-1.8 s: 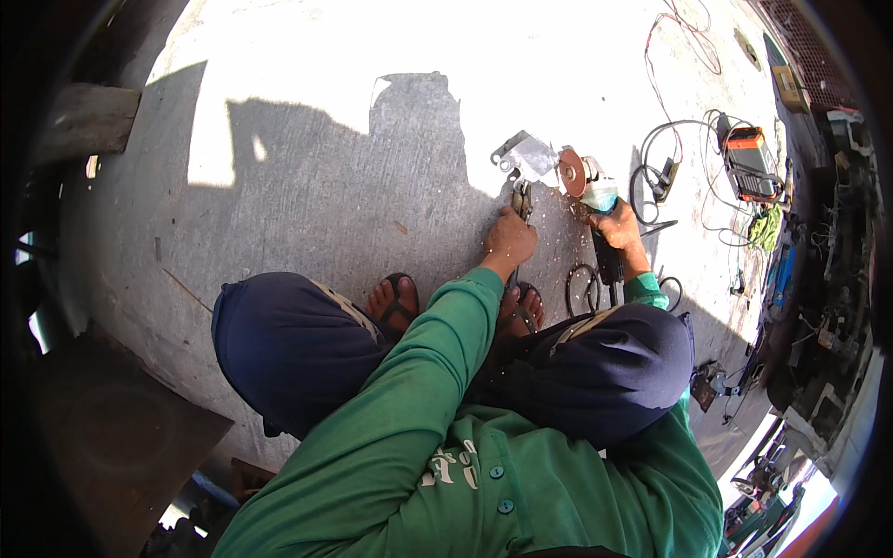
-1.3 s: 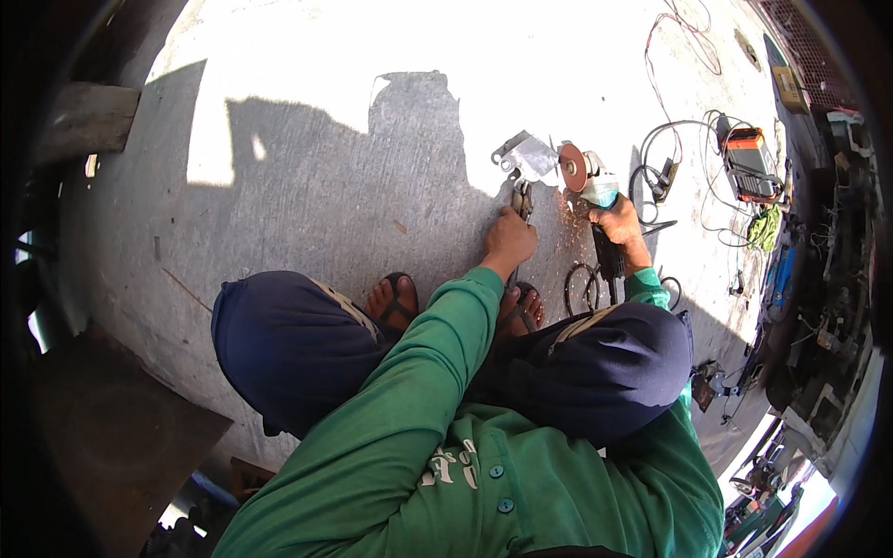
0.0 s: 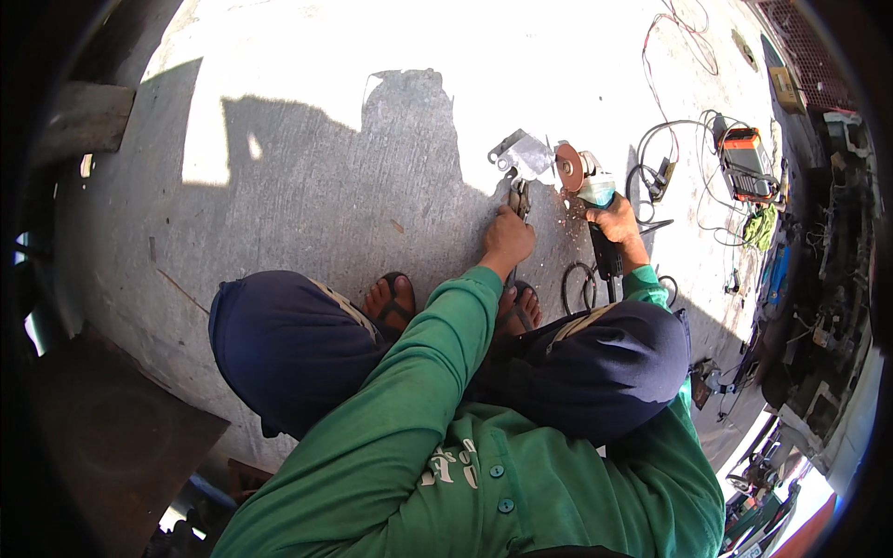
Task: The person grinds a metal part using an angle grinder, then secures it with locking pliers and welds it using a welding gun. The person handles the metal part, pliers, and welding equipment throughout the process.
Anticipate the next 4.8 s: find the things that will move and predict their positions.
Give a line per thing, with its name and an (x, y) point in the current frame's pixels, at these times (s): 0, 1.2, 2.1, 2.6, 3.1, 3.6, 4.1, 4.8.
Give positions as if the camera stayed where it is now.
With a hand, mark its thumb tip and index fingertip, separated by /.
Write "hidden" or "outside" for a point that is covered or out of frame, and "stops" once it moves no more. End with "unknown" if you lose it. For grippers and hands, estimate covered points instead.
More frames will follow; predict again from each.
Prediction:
teal angle grinder with red disc: (599, 199) (599, 199) (594, 206) (591, 203) (629, 191) (644, 181) (607, 160) (596, 191)
steel locking pliers: (518, 215) (518, 214) (518, 212) (518, 216) (502, 191) (502, 195) (502, 195) (497, 202)
black metal bracket plate with holes: (525, 155) (525, 156) (525, 155) (523, 154) (505, 117) (515, 125) (515, 125) (471, 127)
left hand: (526, 225)/(502, 216) (527, 225)/(503, 216) (526, 224)/(503, 216) (528, 226)/(503, 217) (516, 184)/(500, 192) (614, 258)/(606, 231) (586, 209)/(569, 210) (503, 230)/(465, 227)
right hand: (586, 212)/(598, 197) (585, 214)/(595, 197) (581, 216)/(595, 203) (577, 215)/(593, 204) (619, 190)/(616, 187) (634, 168)/(627, 171) (605, 151)/(588, 157) (571, 211)/(597, 200)

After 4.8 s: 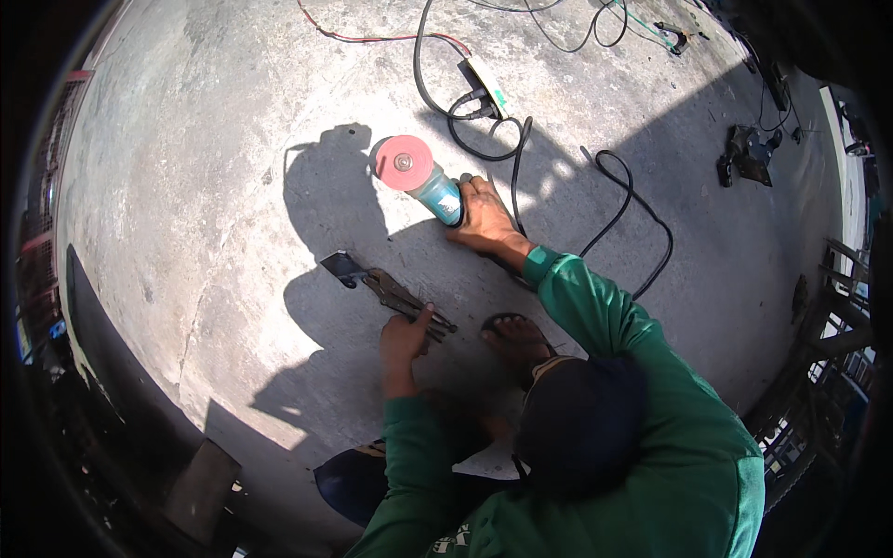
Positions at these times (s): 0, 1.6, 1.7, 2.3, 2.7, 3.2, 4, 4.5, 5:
steel locking pliers: (406, 304) (782, 242) (785, 235) (778, 193) (785, 187) (784, 192) stops
black metal bracket plate with holes: (342, 266) (737, 179) (742, 172) (745, 164) (739, 161) (727, 154) (726, 157) (737, 162) (733, 166)
left hand: (436, 303)/(418, 324) (779, 266)/(763, 246) (782, 256)/(767, 237) (779, 213)/(754, 170) (792, 204)/(769, 179) (794, 209)/(775, 191) (789, 201)/(768, 182) (793, 200)/(779, 201) (788, 202)/(773, 208)
right hand: (456, 232)/(465, 185) (758, 335)/(743, 331) (760, 331)/(744, 327) (824, 250)/(816, 244) (794, 259)/(782, 253) (790, 258)/(777, 253) (787, 249)/(773, 246) stops

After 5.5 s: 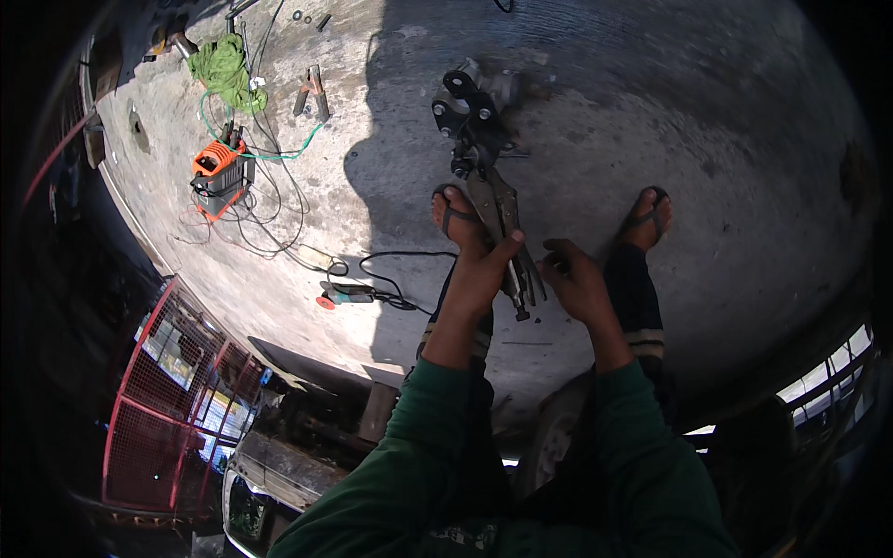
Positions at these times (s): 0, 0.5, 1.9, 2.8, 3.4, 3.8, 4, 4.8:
steel locking pliers: (504, 227) (500, 225) (508, 226) (447, 198) (464, 177) (452, 225) (447, 219) (452, 191)
black metal bracket plate with holes: (479, 141) (481, 142) (461, 143) (461, 137) (476, 146) (473, 151) (469, 143) (469, 144)
left hand: (515, 229)/(509, 226) (511, 233)/(502, 224) (527, 209)/(523, 205) (463, 219)/(442, 211) (483, 187)/(451, 195) (487, 198)/(460, 203) (478, 187)/(445, 205) (481, 198)/(454, 210)
right hand: (537, 266)/(547, 246) (537, 264)/(546, 243) (599, 52)/outside (606, 29)/(501, 5) (638, 171)/(544, 121) (633, 197)/(540, 140) (648, 198)/(549, 131) (746, 194)/(609, 39)

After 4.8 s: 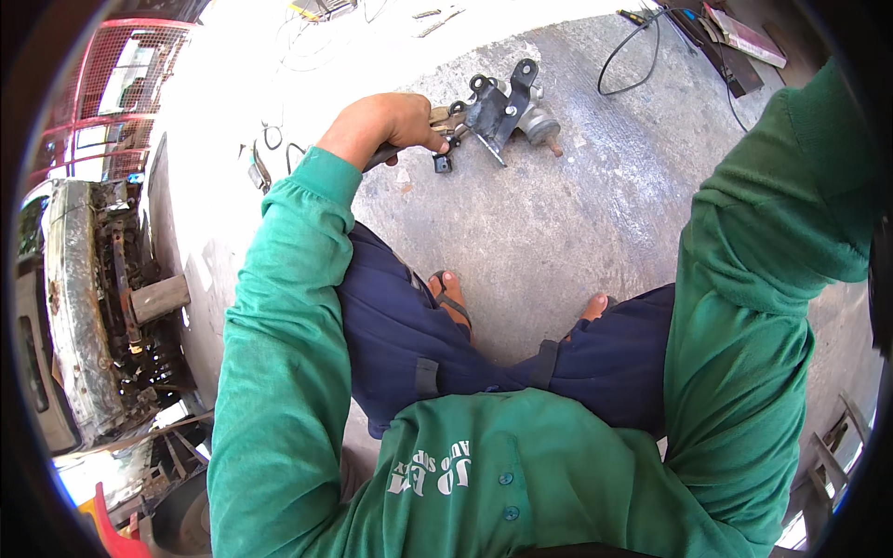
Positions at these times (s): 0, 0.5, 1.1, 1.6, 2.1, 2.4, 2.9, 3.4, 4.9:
steel locking pliers: (434, 121) (431, 115) (424, 116) (425, 117) (425, 119) (427, 117) (427, 115) (423, 122) (410, 127)
left hand: (444, 146)/(414, 139) (429, 141)/(412, 123) (429, 143)/(417, 118) (431, 146)/(416, 121) (433, 148)/(417, 126) (438, 147)/(418, 126) (450, 134)/(421, 119) (449, 139)/(420, 124) (444, 139)/(412, 129)
right hand: (728, 20)/outside (718, 86)/(681, 23) (755, 109)/(724, 45) (751, 102)/(720, 36) (742, 90)/(710, 27) (740, 89)/(708, 26) (725, 78)/(694, 17) (701, 36)/outside (788, 152)/(779, 105)

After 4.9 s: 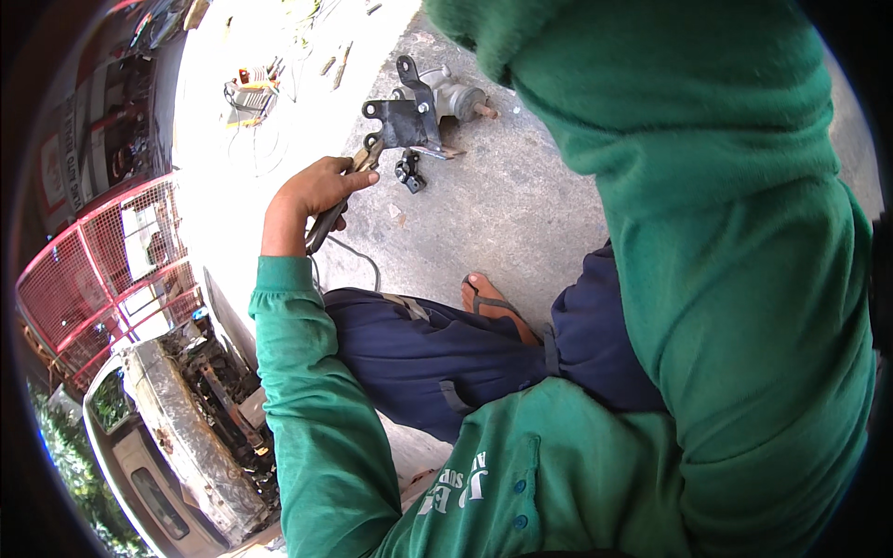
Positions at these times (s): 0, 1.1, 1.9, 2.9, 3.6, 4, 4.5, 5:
steel locking pliers: (350, 181) (351, 184) (353, 180) (359, 184) (380, 192) (382, 188) (402, 209) (404, 206)
left hand: (379, 175)/(358, 180) (370, 175)/(361, 182) (377, 180)/(358, 173) (383, 176)/(366, 178) (396, 192)/(372, 188) (390, 181)/(373, 176) (392, 203)/(376, 164) (394, 208)/(387, 173)
right hand: outside outside outside outside outside (382, 186)/(422, 195) (414, 206)/(425, 227) (407, 201)/(414, 222)

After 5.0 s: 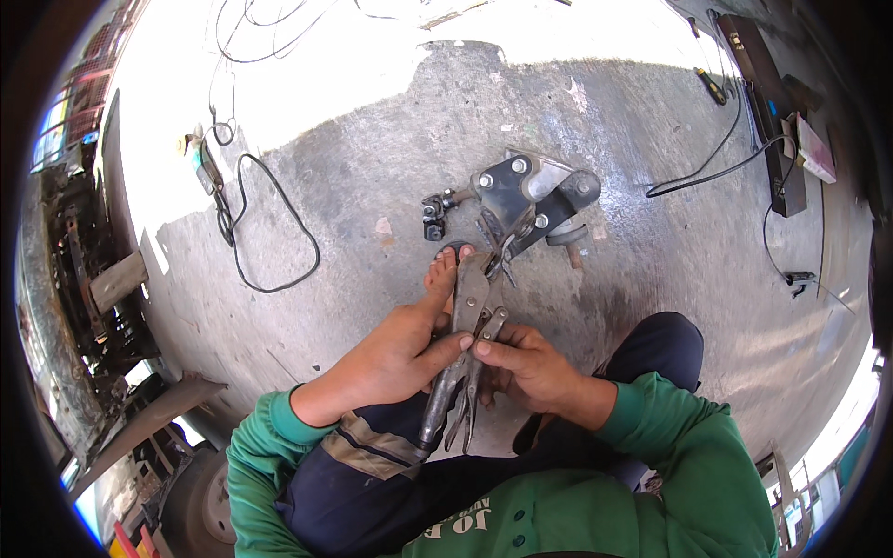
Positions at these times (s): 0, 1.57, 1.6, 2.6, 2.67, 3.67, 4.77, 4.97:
steel locking pliers: (465, 335) (463, 349) (463, 349) (462, 350) (463, 350) (474, 359) stops
left hand: (459, 339)/(453, 261) (453, 344)/(488, 315) (452, 344)/(488, 316) (442, 339)/(484, 316) (444, 341)/(485, 318) stops

